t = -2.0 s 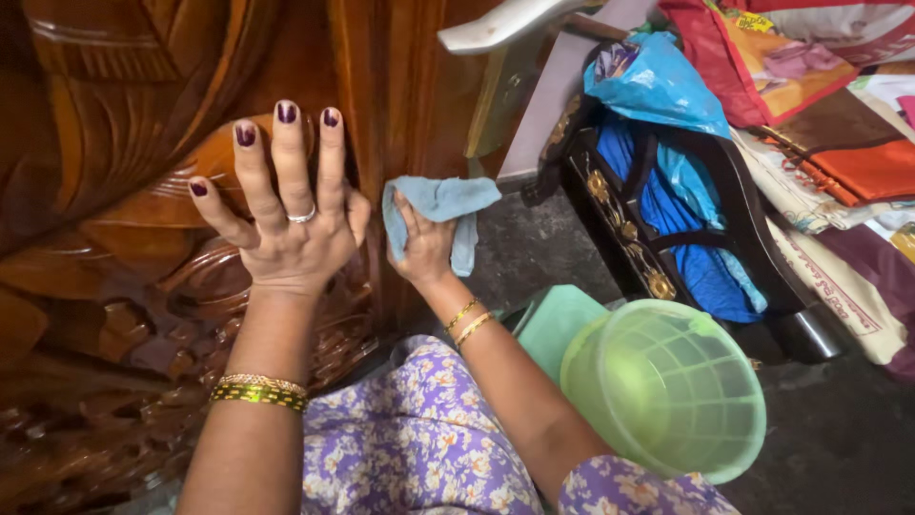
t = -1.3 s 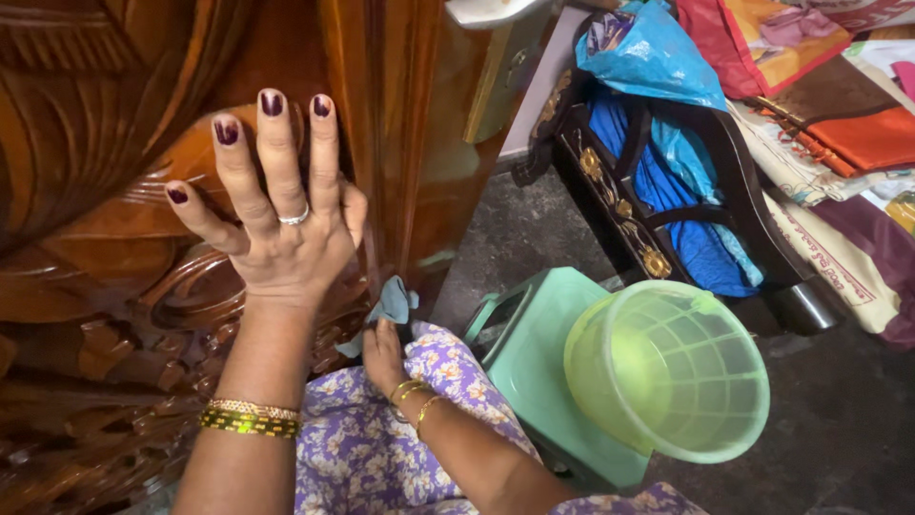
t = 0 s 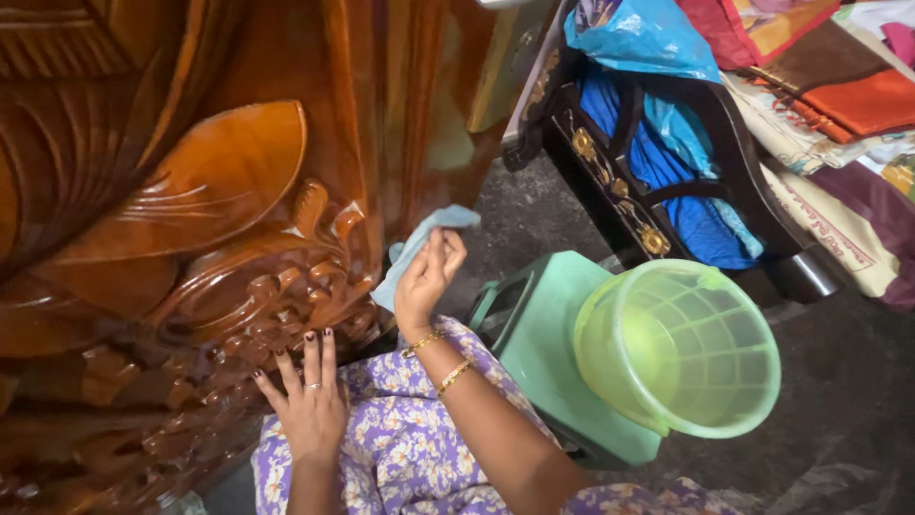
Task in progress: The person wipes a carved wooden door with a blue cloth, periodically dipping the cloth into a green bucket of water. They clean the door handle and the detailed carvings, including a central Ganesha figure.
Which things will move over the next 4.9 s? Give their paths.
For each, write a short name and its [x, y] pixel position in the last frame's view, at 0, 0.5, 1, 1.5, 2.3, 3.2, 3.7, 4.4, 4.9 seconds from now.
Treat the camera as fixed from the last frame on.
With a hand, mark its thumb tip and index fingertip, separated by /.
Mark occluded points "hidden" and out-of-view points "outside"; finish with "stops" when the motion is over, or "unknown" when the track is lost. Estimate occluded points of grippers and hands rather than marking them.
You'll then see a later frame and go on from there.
light blue cloth: [415, 249] [407, 306] [432, 250] [433, 235] [394, 333] [352, 335] [354, 356] [370, 352] [371, 357]
left hand: [338, 379]/[326, 336] [343, 382]/[326, 337] [346, 384]/[320, 336] [350, 387]/[321, 336] [353, 386]/[330, 337] [342, 397]/[305, 353] [332, 415]/[290, 375] [338, 425]/[298, 379] [336, 422]/[301, 382]
right hand: [428, 246]/[437, 222] [433, 271]/[429, 261] [443, 240]/[454, 219] [445, 226]/[464, 203] [391, 302]/[389, 313] [349, 352]/[368, 310] [364, 345]/[375, 303] [369, 344]/[377, 298] [382, 343]/[377, 302]

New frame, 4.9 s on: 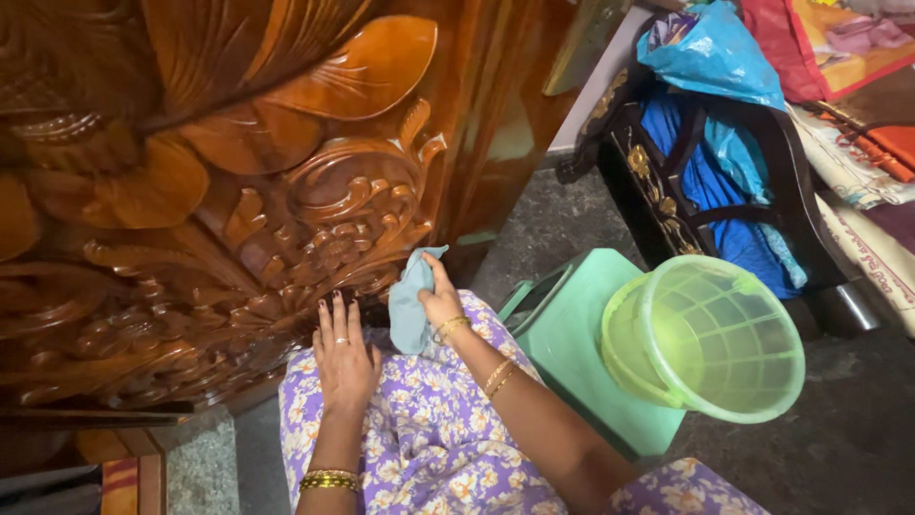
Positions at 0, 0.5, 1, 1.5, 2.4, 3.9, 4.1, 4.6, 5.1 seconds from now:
light blue cloth: [409, 303] [392, 318] [358, 249] [434, 308] [694, 363] [756, 359] [740, 355] [750, 368] [743, 372]
left hand: [373, 347]/[350, 303] [380, 339]/[365, 303] [368, 332]/[339, 298] [362, 331]/[341, 303] [495, 354]/[498, 332] [740, 299]/[748, 312] [721, 297]/[731, 290] [746, 268]/[734, 302] [733, 266]/[736, 309]
right hand: [421, 293]/[424, 256] [382, 306]/[386, 291] [364, 260]/[361, 231] [458, 271]/[442, 252] [675, 332]/[667, 312] [765, 331]/[779, 299] [746, 326]/[762, 312] [793, 337]/[812, 326] [796, 331]/[798, 322]

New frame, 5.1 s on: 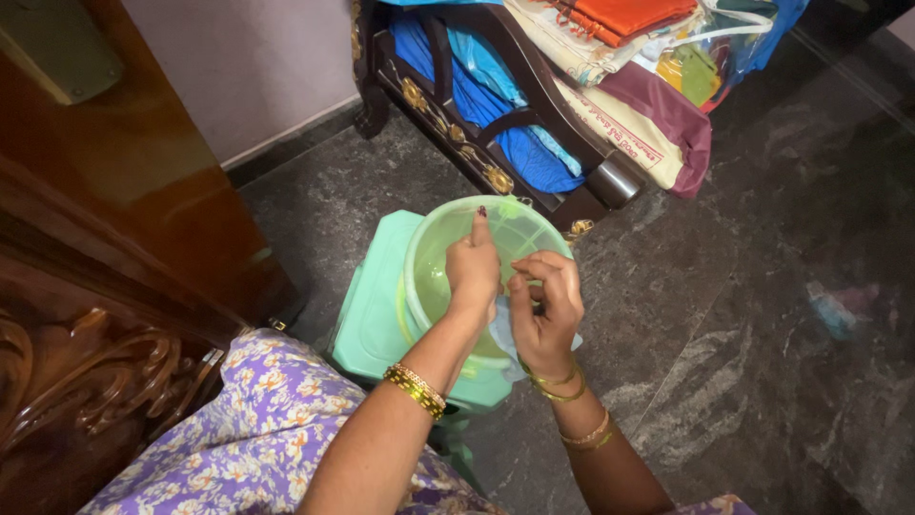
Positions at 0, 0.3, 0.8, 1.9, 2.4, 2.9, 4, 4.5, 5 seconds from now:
light blue cloth: [505, 323] [499, 326] [488, 292] [509, 364] [511, 364] [510, 371] [544, 392] [508, 348] [297, 393]
left hand: [478, 212]/[498, 252] [481, 218]/[493, 257] [458, 230]/[478, 233] [511, 343]/[504, 325] [504, 350]/[500, 326] [493, 361]/[492, 329] [530, 387]/[521, 362] [509, 363]/[488, 360] [270, 422]/[235, 389]
right hand: [516, 273]/[516, 262] [509, 278]/[511, 262] [476, 301]/[490, 242] [517, 234]/[501, 241] [529, 233]/[530, 262] [517, 236]/[505, 249] [492, 240]/[509, 276] [495, 279]/[491, 262] [281, 365]/[280, 334]

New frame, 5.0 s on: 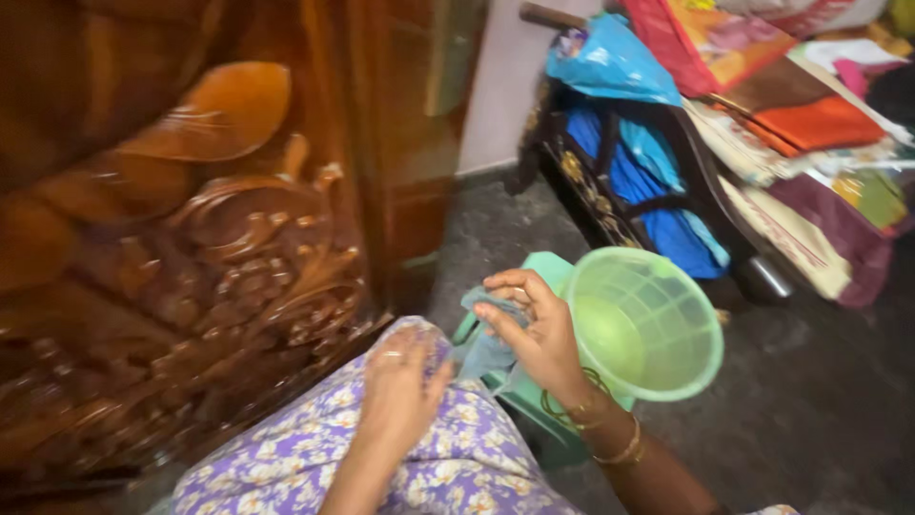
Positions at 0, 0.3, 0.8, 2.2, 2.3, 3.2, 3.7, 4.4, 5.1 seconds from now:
light blue cloth: [489, 338] [401, 321] [331, 229] [289, 261] [291, 263] [315, 268] [341, 251] [353, 257] [320, 273]
left hand: [451, 360]/[429, 329] [247, 316]/[224, 287] [144, 256]/[100, 201] [143, 264]/[103, 213] [144, 267]/[107, 215] [141, 267]/[102, 216] [144, 267]/[106, 216] [146, 272]/[112, 224] [145, 272]/[110, 227]
right hand: [485, 313]/[488, 291] [378, 273]/[376, 259] [252, 190]/[222, 169] [283, 186]/[272, 165] [289, 191]/[279, 168] [297, 193]/[295, 178] [326, 175]/[326, 163] [339, 173]/[345, 170] [327, 193]/[334, 186]

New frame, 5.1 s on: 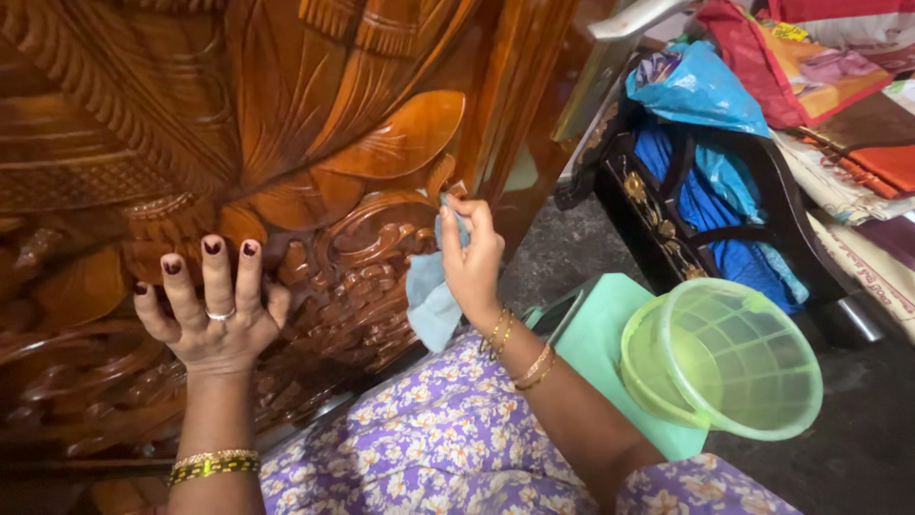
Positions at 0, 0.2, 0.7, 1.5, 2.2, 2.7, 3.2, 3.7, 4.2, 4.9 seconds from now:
light blue cloth: [432, 290] [447, 315] [390, 356] [390, 351] [395, 345] [396, 337] [376, 342] [359, 336] [382, 343] [361, 339]
left hand: [266, 280]/[246, 237] [267, 283]/[249, 238] [268, 283]/[254, 243] [262, 282]/[249, 244] [347, 402]/[313, 382] [344, 395]/[319, 381] [405, 369]/[370, 347] [406, 359]/[388, 342] [402, 367]/[399, 354] [381, 369]/[380, 356]
right hand: [446, 212]/[451, 204] [444, 241]/[448, 235] [394, 274]/[396, 280] [389, 294]/[395, 291] [378, 304]/[397, 298] [376, 311]/[395, 288] [373, 314]/[356, 306] [350, 318]/[350, 310] [386, 313]/[377, 301] [342, 344]/[324, 329]

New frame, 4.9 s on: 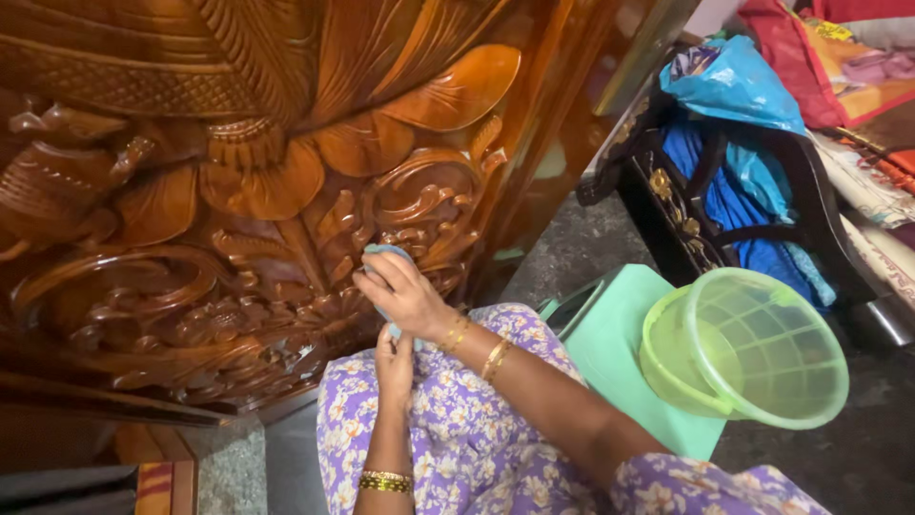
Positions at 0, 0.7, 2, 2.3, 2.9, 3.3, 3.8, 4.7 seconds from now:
light blue cloth: [392, 293] [405, 296] [413, 331] [382, 321] [404, 329] [378, 323] [378, 336] [383, 329]
left hand: [406, 329]/[405, 318] [412, 337]/[409, 323] [396, 354]/[401, 342] [378, 354]/[378, 335] [393, 354]/[398, 342] [366, 350]/[367, 335] [369, 351]/[371, 335] [392, 357]/[391, 344]
right hand: [377, 290]/[362, 272] [408, 278]/[414, 251] [415, 286]/[414, 272] [366, 267]/[398, 263] [408, 277]/[423, 280] [384, 275]/[387, 269] [386, 305]/[382, 292] [393, 323]/[379, 295]

